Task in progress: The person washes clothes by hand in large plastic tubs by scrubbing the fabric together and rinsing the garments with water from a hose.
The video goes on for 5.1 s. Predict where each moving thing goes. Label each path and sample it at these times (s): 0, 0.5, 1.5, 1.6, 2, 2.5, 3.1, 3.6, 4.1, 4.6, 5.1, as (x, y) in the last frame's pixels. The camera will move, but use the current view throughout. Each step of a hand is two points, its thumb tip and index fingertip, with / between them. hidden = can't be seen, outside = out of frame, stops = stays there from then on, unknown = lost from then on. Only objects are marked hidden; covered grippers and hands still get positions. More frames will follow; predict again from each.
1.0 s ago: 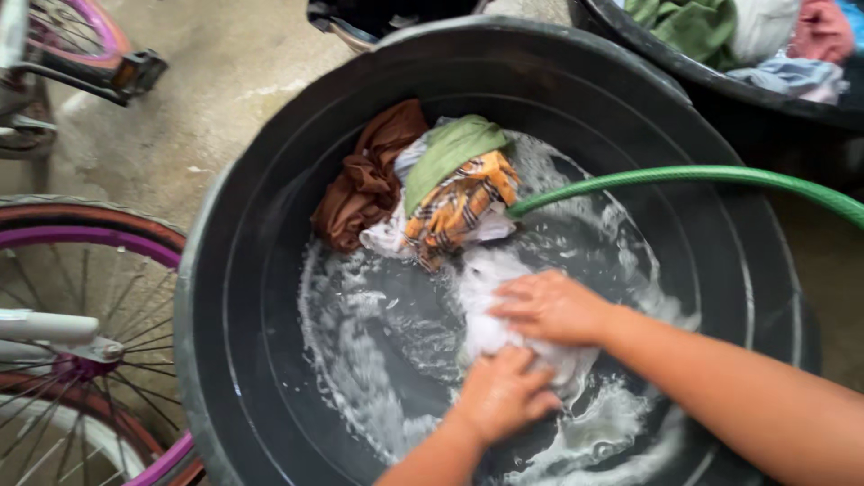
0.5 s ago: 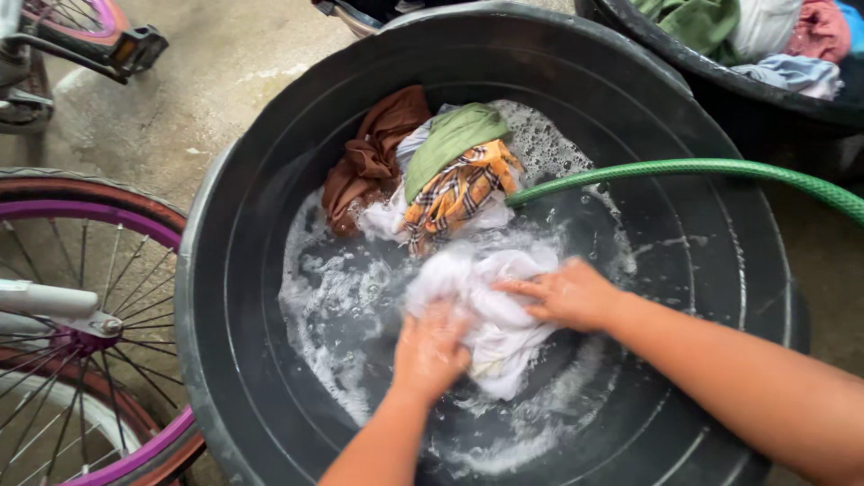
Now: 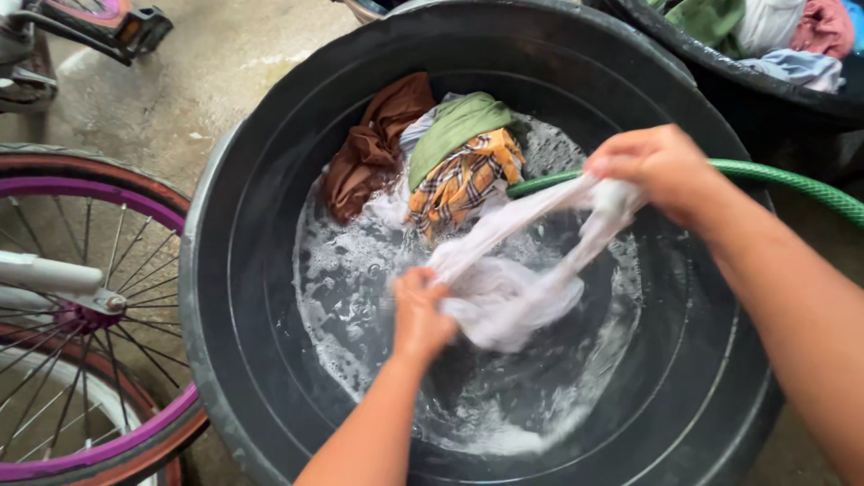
white garment: (510, 286) (492, 293) (511, 229) (567, 202) (496, 271) (497, 285) (492, 198) (449, 293) (483, 262) (498, 271) (509, 278)
left hand: (448, 308)/(446, 289) (464, 296)/(446, 252) (517, 284)/(464, 232) (495, 256)/(473, 229) (468, 280)/(464, 241) (448, 294)/(433, 266) (433, 210)/(446, 180) (422, 264)/(398, 265) (497, 233)/(490, 222) (450, 225)/(478, 217) (489, 239)/(498, 243)
right hand: (594, 186)/(587, 186) (510, 276)/(496, 254) (593, 147)/(586, 134) (676, 82)/(676, 81) (528, 271)/(517, 235) (523, 325)/(507, 263) (539, 186)/(532, 148) (559, 241)/(563, 245) (526, 222)/(512, 245) (523, 205)/(507, 212) (507, 245)/(516, 242)

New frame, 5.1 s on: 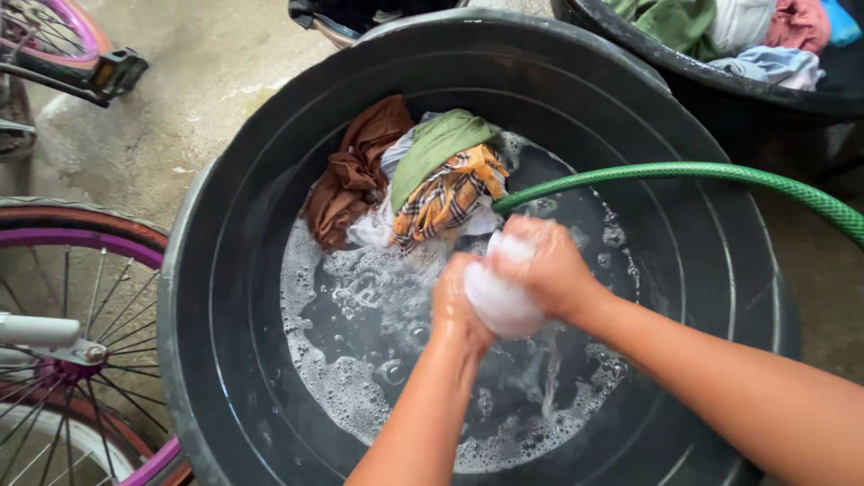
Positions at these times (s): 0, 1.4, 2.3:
white garment: (504, 290) (732, 24) (732, 24)
light green garment: (439, 146) (440, 175) (522, 275)
orange plaid garment: (450, 194) (478, 208) (488, 314)
left hand: (478, 253)/(487, 257) (449, 266)/(449, 244) (458, 235)/(456, 200)
right hand: (491, 263)/(501, 258) (536, 275)/(537, 258) (550, 263)/(552, 259)

